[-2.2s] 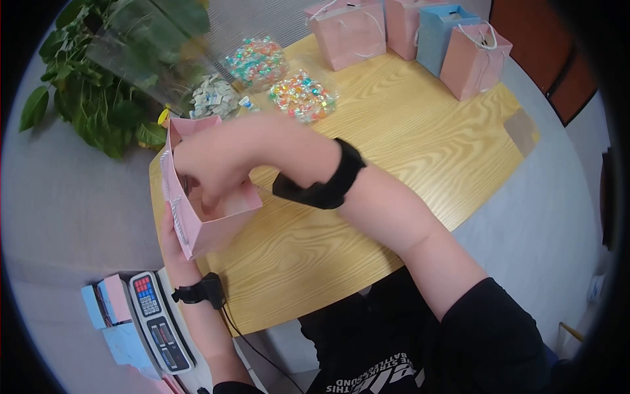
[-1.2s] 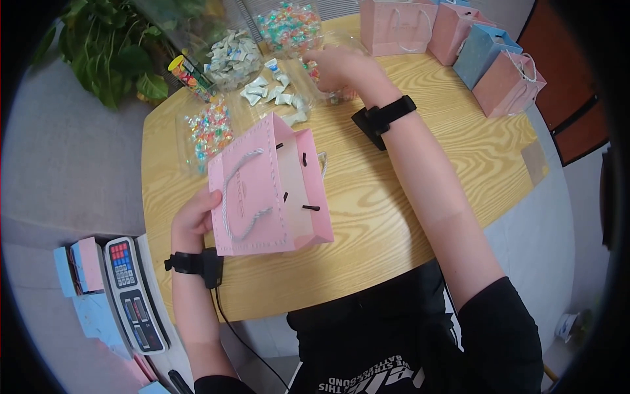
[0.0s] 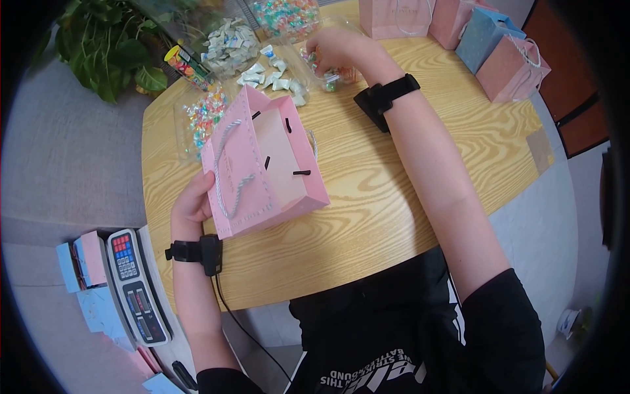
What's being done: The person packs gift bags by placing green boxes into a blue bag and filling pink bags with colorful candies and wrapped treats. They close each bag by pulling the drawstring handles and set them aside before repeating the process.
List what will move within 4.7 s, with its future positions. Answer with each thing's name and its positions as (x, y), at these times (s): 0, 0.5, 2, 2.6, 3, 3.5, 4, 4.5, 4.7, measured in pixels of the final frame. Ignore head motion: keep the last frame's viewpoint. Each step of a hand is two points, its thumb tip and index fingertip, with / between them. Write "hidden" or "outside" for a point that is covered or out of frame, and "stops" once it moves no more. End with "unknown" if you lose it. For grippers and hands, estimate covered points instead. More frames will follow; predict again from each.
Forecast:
pink gift bag with rope handles: (259, 165) (258, 161) (256, 152) (250, 168) (251, 166) (250, 163) (260, 156) stops
handful of colorful candies: (315, 57) (320, 43) (246, 31) hidden hidden hidden hidden hidden hidden
left hand: (207, 174)/(230, 161) (204, 172)/(229, 160) (202, 166)/(229, 149) (194, 169)/(225, 155) (198, 166)/(226, 156) stops
right hand: (322, 72)/(310, 54) (326, 44)/(319, 34) (257, 39)/(256, 19) (241, 118)/(231, 112) (246, 167)/(237, 146) (235, 161)/(232, 146) (250, 106)/(247, 91) (334, 70)/(338, 54) (328, 63)/(321, 36)

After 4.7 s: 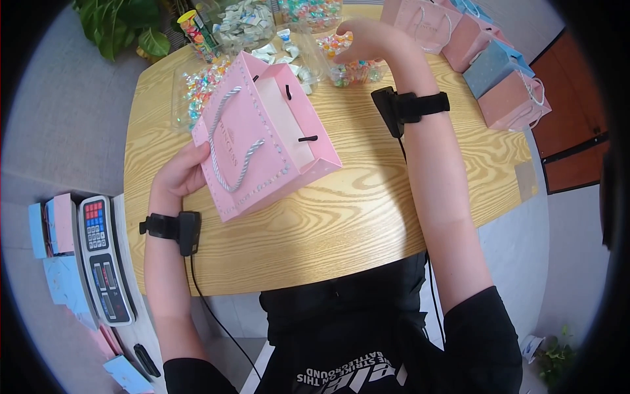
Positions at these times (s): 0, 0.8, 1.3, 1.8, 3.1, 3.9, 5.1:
pink gift bag with rope handles: (259, 137) (260, 136) (258, 137) (258, 136) (254, 151) (264, 138) (265, 138)
handful of colorful candies: (340, 47) (336, 52) (346, 40) (301, 32) hidden hidden hidden
right hand: (343, 59)/(341, 32) (343, 67)/(340, 60) (343, 48)/(344, 39) (297, 59)/(296, 47) (265, 154)/(262, 137) (343, 56)/(323, 24) (343, 45)/(341, 45)

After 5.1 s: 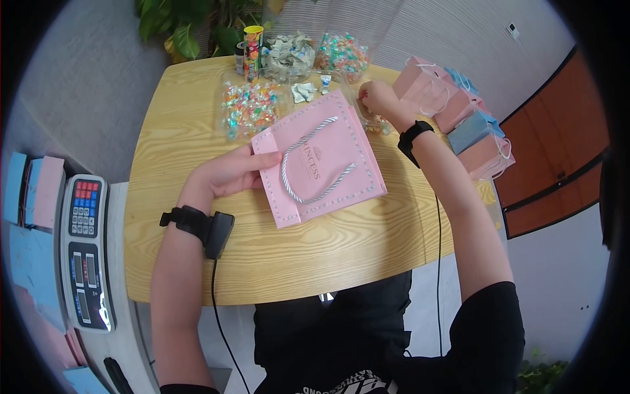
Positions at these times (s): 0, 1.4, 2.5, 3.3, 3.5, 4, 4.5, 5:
pink gift bag with rope handles: (318, 160) (318, 161) (319, 161) (188, 161) (191, 159) (194, 155) (185, 154) (183, 150)
handful of colorful candies: hidden hidden (252, 107) (252, 107) (238, 111) (243, 105) (253, 90) (258, 75)
left hand: (282, 154)/(287, 142) (278, 150)/(285, 139) (276, 153)/(284, 138) (139, 158)/(154, 152) (145, 156)/(160, 151) (151, 152)/(165, 146) (142, 156)/(158, 152) (142, 153)/(161, 146)
right hand: (365, 100)/(362, 99) (314, 163)/(301, 154) (371, 101)/(366, 102) (243, 132)/(230, 92) (242, 131)/(236, 97) (245, 116)/(241, 107) (241, 95)/(241, 88) (243, 79)/(243, 78)

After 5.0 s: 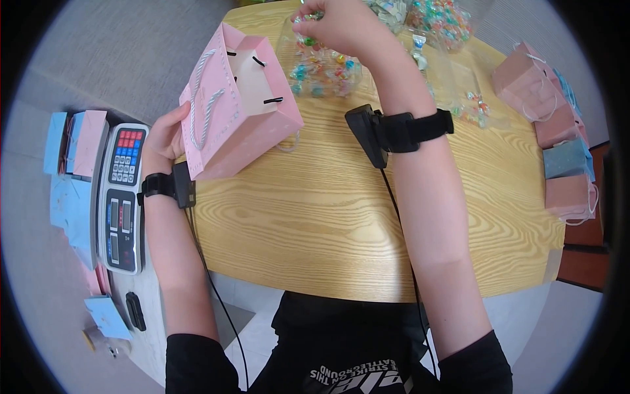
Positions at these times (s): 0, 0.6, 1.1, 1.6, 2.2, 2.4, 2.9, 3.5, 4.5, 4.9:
pink gift bag with rope handles: (234, 102) (230, 116) (229, 114) (238, 103) (242, 102) (241, 103) (240, 102) (240, 102) (237, 111) (242, 102)
handful of colorful candies: hidden hidden hidden (317, 68) (317, 68) (296, 68) (308, 64) (314, 33) hidden hidden
right hand: (304, 25)/(307, 23) (227, 105)/(216, 101) (247, 125)/(245, 124) (318, 37)/(319, 34) (302, 62)/(303, 43) (302, 79)/(300, 56) (318, 70)/(312, 63) (319, 37)/(315, 32) (245, 110)/(233, 104) (258, 31)/(264, 24)

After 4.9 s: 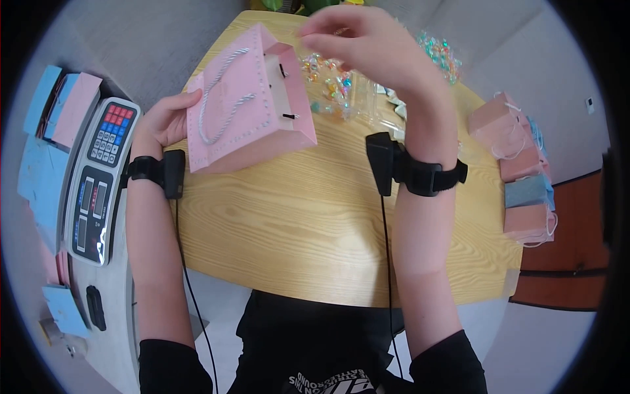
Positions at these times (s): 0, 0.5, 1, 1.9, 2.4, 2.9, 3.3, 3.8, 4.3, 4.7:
pink gift bag with rope handles: (248, 102) (252, 102) (255, 102) (251, 100) (252, 102) (250, 102) (249, 102) (232, 111) (229, 110) (243, 104)
handful of colorful candies: (328, 79) hidden hidden (315, 72) (318, 71) (335, 60) (344, 42) hidden hidden hidden
right hand: (309, 43)/(308, 37) (317, 103)/(322, 103) (314, 90)/(314, 90) (307, 95)/(316, 54) (319, 86)/(318, 71) (328, 70)/(330, 59) (334, 46)/(339, 40) (254, 100)/(248, 87) (243, 104)/(240, 92) (311, 67)/(305, 48)

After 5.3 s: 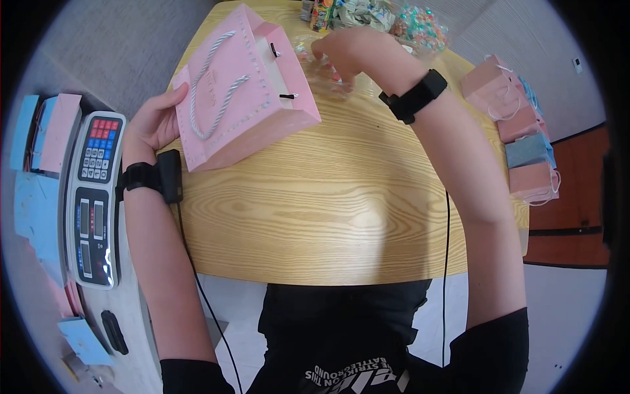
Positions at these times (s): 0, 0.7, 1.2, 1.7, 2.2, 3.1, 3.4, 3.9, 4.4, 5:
handful of colorful candies: (327, 65) (317, 39) (306, 53) (314, 47) (321, 54) (325, 48) (323, 32) (315, 46) (317, 35) hidden
right hand: (351, 82)/(326, 56) (316, 48)/(318, 41) (312, 76)/(299, 51) (321, 60)/(315, 55) (330, 69)/(325, 60) (331, 55)/(321, 50) (330, 41)/(323, 36) (333, 68)/(318, 48) (327, 49)/(327, 41) (299, 59)/(308, 43)

